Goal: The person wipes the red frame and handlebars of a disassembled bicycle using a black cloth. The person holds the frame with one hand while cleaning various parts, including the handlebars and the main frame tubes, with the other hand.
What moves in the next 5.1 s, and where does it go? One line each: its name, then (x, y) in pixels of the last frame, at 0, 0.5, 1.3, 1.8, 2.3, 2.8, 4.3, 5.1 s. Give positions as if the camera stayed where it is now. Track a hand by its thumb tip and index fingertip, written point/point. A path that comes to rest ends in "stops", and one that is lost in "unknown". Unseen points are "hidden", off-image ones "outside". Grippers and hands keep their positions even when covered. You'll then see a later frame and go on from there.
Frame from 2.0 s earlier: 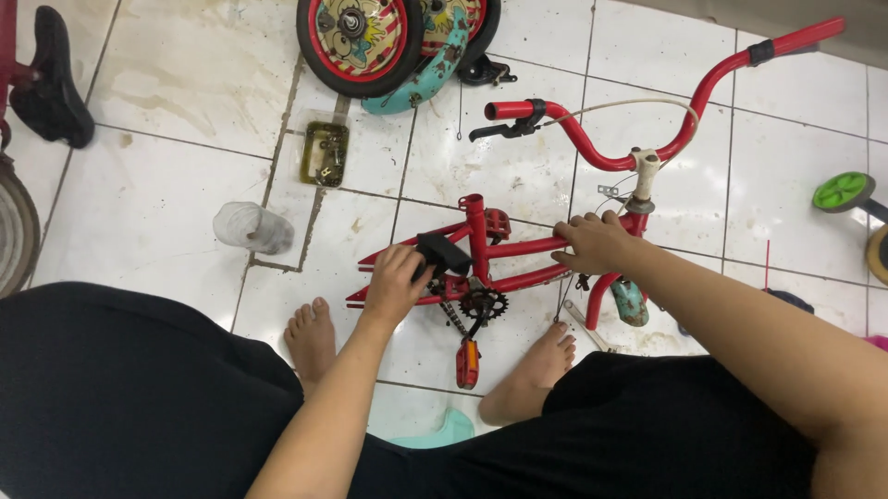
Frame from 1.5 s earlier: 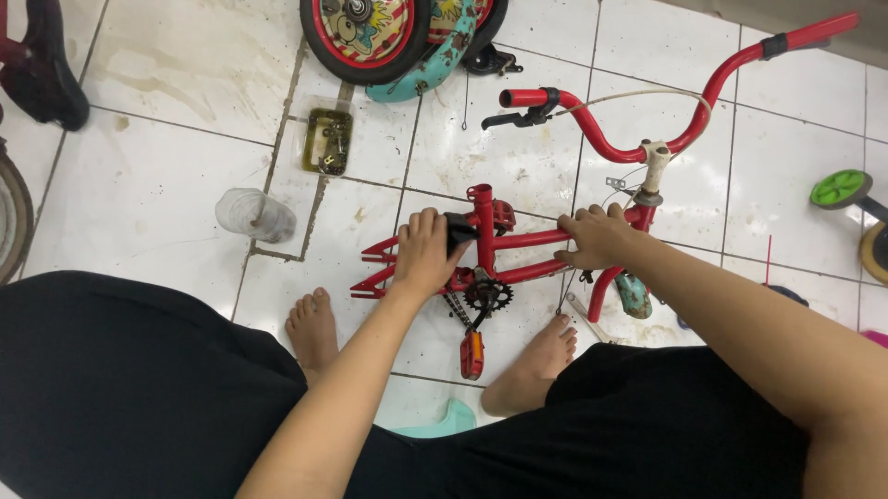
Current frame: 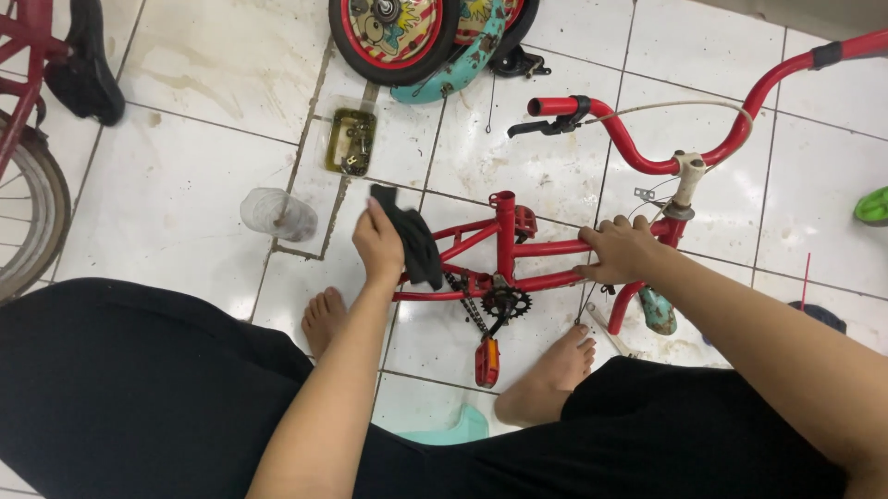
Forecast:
black cloth: (412, 240) (480, 213) (438, 227) (472, 224) (411, 239) (445, 228) (483, 191) (523, 236)
red bicycle frame with handlebars: (547, 249) (548, 256) (546, 256) (548, 253) (547, 254) (549, 253) (572, 268) (565, 258)
left hand: (370, 201)/(392, 217) (484, 226)/(479, 221) (442, 234)/(436, 234) (466, 243)/(460, 236) (395, 246)/(389, 245) (434, 238)/(432, 228) (480, 207)/(473, 191) (466, 256)/(445, 243)
right hand: (578, 268)/(588, 240) (576, 274)/(589, 247) (578, 270)/(589, 246) (578, 265)/(590, 244) (575, 267)/(590, 246) (574, 268)/(590, 246) (491, 239)/(500, 169) (540, 279)/(520, 243)

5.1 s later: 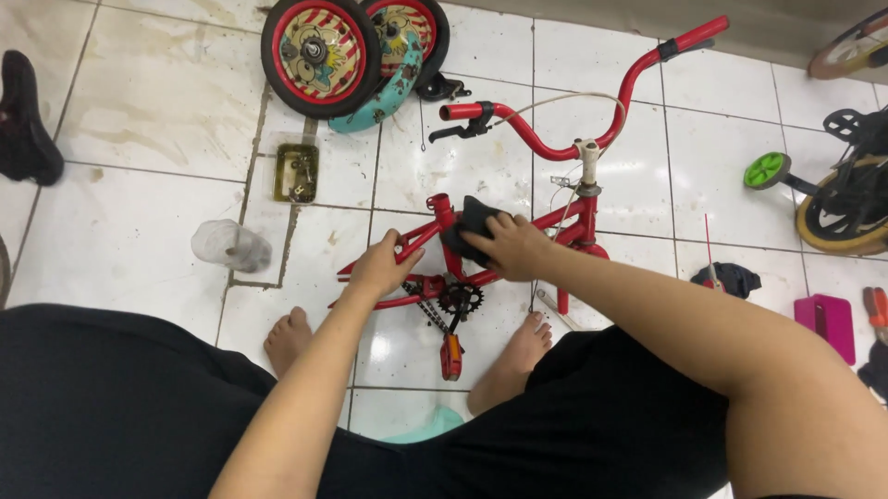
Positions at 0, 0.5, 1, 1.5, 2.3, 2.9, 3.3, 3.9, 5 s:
black cloth: (470, 229) (475, 241) (508, 231) (523, 212) (477, 238) (519, 259) (598, 153) (579, 150) (574, 155)
red bicycle frame with handlebars: (511, 243) (510, 237) (503, 240) (504, 237) (502, 241) (494, 237) (495, 234) stops
left hand: (422, 252)/(403, 247) (416, 253)/(396, 275) (413, 252)/(391, 274) (412, 250)/(391, 274) (410, 250)/(390, 274) (403, 248)/(384, 274) (400, 252)/(377, 228) (418, 241)/(401, 230) (412, 231)/(398, 247)
right hand: (492, 264)/(469, 235) (506, 257)/(480, 250) (532, 251)/(514, 237) (538, 237)/(532, 224) (500, 257)/(491, 247) (515, 240)/(521, 241) (627, 171)/(618, 147) (574, 178)/(587, 162) (577, 170)/(587, 165)

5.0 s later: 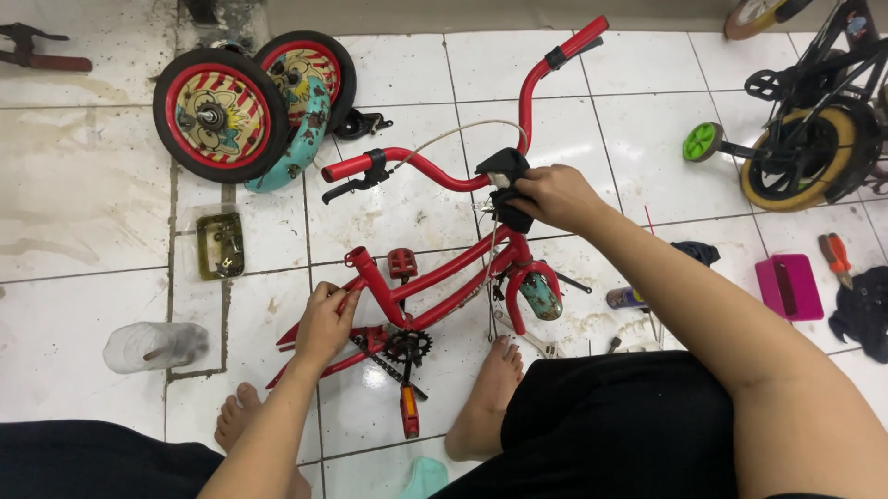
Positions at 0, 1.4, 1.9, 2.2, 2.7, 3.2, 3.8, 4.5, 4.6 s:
black cloth: (508, 187) (501, 177) (502, 176) (497, 171) (504, 176) (505, 175) (512, 189) (519, 211) (535, 240)
right hand: (514, 202)/(523, 195) (506, 210)/(509, 189) (507, 211)/(508, 195) (498, 183)/(511, 171) (502, 183)/(514, 180) (502, 180)/(515, 180) (502, 174)/(512, 177) (516, 218)/(524, 214) (521, 236)/(527, 224)

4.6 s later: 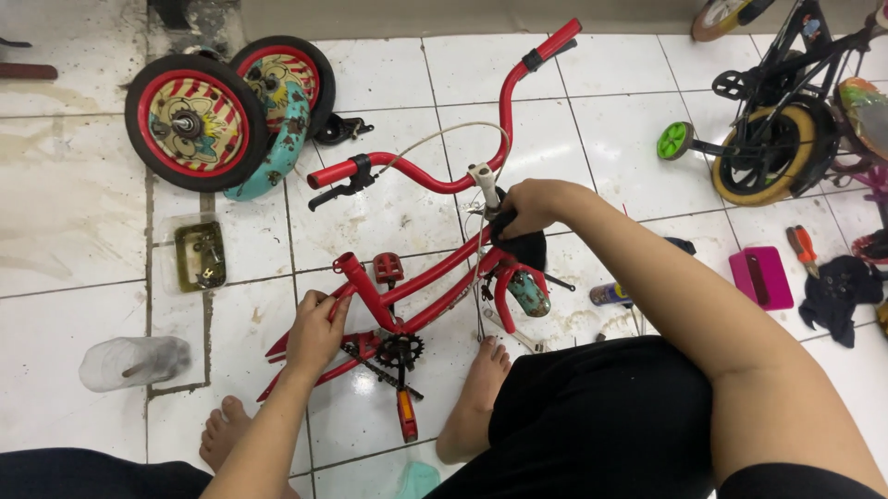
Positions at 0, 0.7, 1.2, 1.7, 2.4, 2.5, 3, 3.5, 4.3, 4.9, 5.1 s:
black cloth: (519, 238) (419, 177) (494, 151) (530, 81) (517, 119) (517, 143) (509, 155) (511, 186) (508, 241) (506, 234) (505, 242)
right hand: (505, 235)/(510, 223) (427, 194)/(427, 163) (503, 150)/(501, 135) (514, 85)/(521, 97) (500, 120)/(513, 136) (499, 131)/(513, 154) (514, 121)/(514, 151) (514, 205)/(518, 212) (508, 255)/(511, 242) (508, 247)/(513, 239) (505, 249)/(510, 247)

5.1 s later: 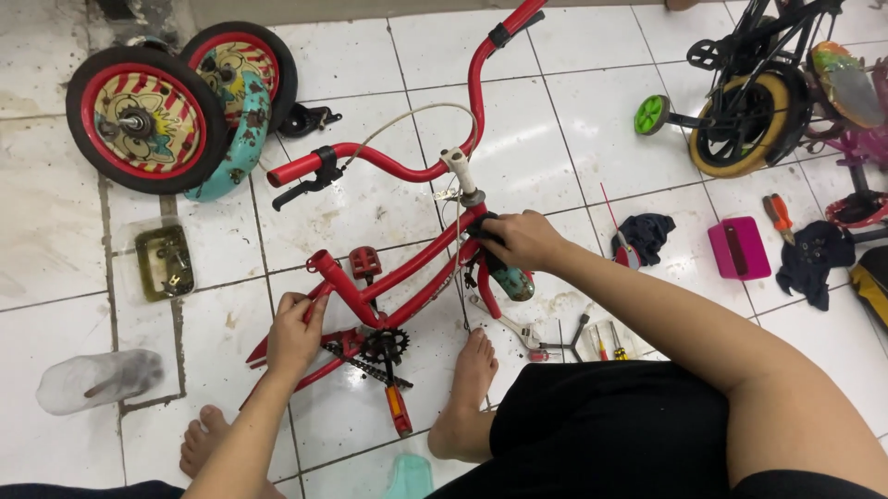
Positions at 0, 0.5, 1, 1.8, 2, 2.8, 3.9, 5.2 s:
black cloth: (486, 236) (476, 230) (478, 249) (478, 239) (473, 246) (460, 224) (445, 235) (441, 250)
left hand: (327, 298)/(317, 319) (324, 298)/(317, 320) (327, 296)/(319, 317) (325, 298)/(317, 319) (325, 299)/(317, 321) (333, 296)/(324, 318) (332, 296)/(314, 309) (304, 370)/(297, 386)
right hand: (486, 243)/(491, 240) (478, 251)/(478, 238) (481, 279)/(465, 265) (494, 257)/(471, 239) (490, 264)/(464, 248) (468, 253)/(453, 224) (468, 256)/(468, 246) (464, 273)/(444, 254)

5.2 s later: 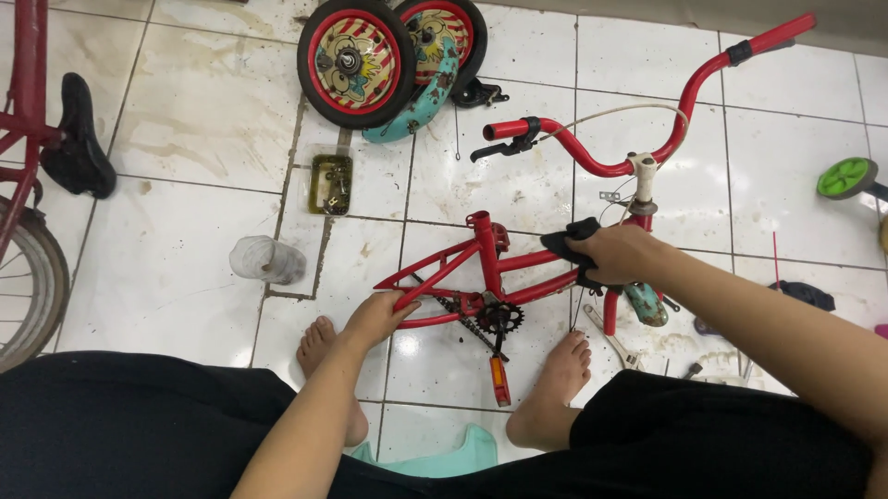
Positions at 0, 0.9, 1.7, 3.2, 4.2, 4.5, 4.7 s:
black cloth: (573, 244) (573, 246) (580, 246) (583, 258) (616, 237) (608, 229) (606, 210)
red bicycle frame with handlebars: (530, 259) (534, 259) (536, 253) (538, 261) (551, 255) (545, 255) (543, 244)
left hand: (415, 307)/(405, 317) (396, 329)/(382, 315) (391, 317)/(388, 307) (407, 317)/(398, 311) (439, 275)/(424, 249) (436, 273)/(424, 247) (434, 269)/(421, 240)
right hand: (590, 272)/(573, 249) (586, 268)/(582, 252) (587, 265)/(579, 243) (594, 267)/(588, 237) (624, 251)/(629, 230) (622, 247)/(626, 229) (621, 233)/(626, 216)

